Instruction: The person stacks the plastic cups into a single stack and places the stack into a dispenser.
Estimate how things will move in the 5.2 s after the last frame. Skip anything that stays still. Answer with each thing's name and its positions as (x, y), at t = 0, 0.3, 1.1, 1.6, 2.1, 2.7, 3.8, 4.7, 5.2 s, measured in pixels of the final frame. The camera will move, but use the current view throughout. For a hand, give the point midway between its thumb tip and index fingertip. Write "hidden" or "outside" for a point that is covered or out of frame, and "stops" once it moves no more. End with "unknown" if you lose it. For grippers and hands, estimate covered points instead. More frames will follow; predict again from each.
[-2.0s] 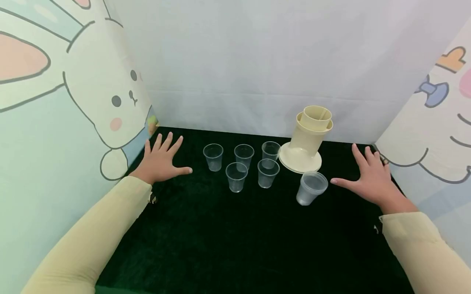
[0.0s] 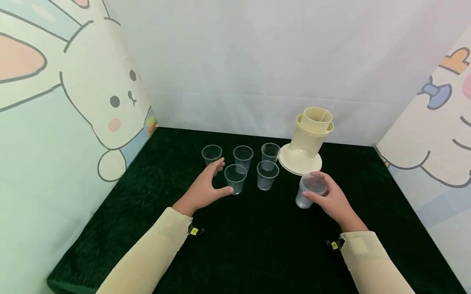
clear plastic cup: (235, 178) (235, 178) (236, 177) (236, 176) (239, 178) (257, 180) (283, 169) (301, 159) (313, 159)
left hand: (228, 174) (233, 175) (236, 174) (237, 173) (239, 172) (257, 174) (287, 162) (307, 151) (320, 152)

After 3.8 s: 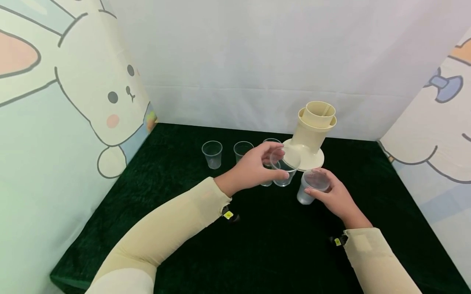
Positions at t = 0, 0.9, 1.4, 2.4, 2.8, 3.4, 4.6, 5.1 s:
clear plastic cup: (284, 166) (303, 156) (316, 155) (322, 164) (320, 172) (316, 180) (313, 183) (313, 185)
left hand: (288, 159) (309, 147) (322, 149) (330, 157) (326, 163) (321, 172) (320, 180) (319, 179)

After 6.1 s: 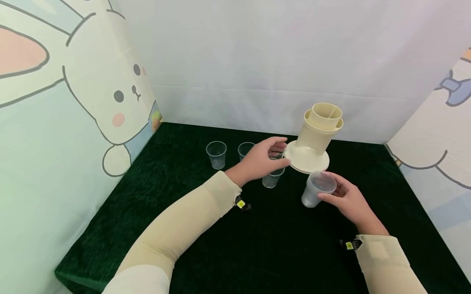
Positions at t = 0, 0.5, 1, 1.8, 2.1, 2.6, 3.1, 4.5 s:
clear plastic cup: (216, 154) (216, 154) (216, 154) (216, 154) (216, 154) (216, 154) (217, 156) (220, 143)
left hand: (291, 149) (261, 142) (239, 135) (227, 134) (222, 134) (218, 142) (219, 147) (223, 135)

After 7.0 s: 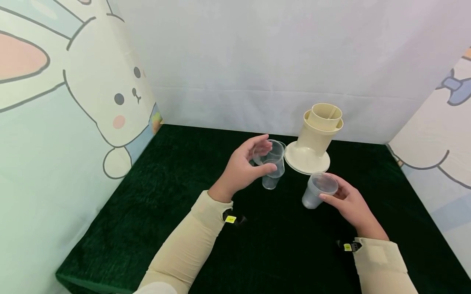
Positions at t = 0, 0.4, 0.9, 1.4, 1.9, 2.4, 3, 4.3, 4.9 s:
clear plastic cup: (269, 158) (281, 163) (295, 165) (314, 161) (326, 161) (331, 161) (330, 174) (319, 187) (319, 187)
left hand: (274, 151) (288, 155) (303, 157) (322, 153) (336, 154) (342, 155) (341, 166) (330, 180) (329, 178)

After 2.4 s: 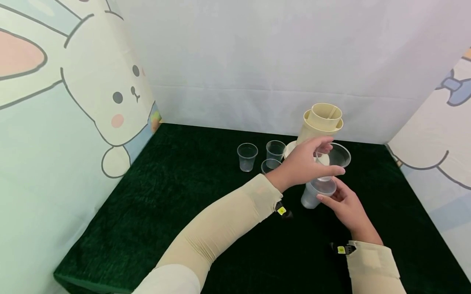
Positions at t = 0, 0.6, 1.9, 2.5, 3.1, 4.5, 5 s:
clear plastic cup: (331, 161) (330, 174) (319, 187) stops
left hand: (342, 155) (341, 166) (330, 180) (329, 178) (326, 163) (243, 150) (236, 138)

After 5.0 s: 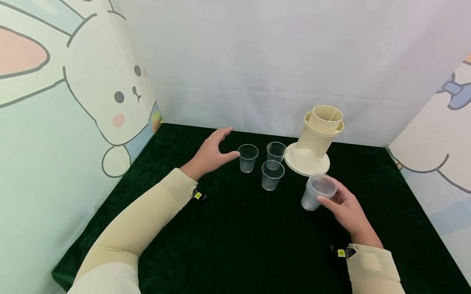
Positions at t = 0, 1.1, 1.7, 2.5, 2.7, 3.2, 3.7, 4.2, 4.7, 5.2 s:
clear plastic cup: (247, 158) (247, 158) (247, 158) (248, 158) (248, 158) (247, 156) (249, 148) (256, 145) (276, 150) (302, 158)
left hand: (237, 139) (236, 142) (240, 144) (248, 151) (249, 152) (249, 149) (251, 141) (258, 137) (280, 142) (308, 154)

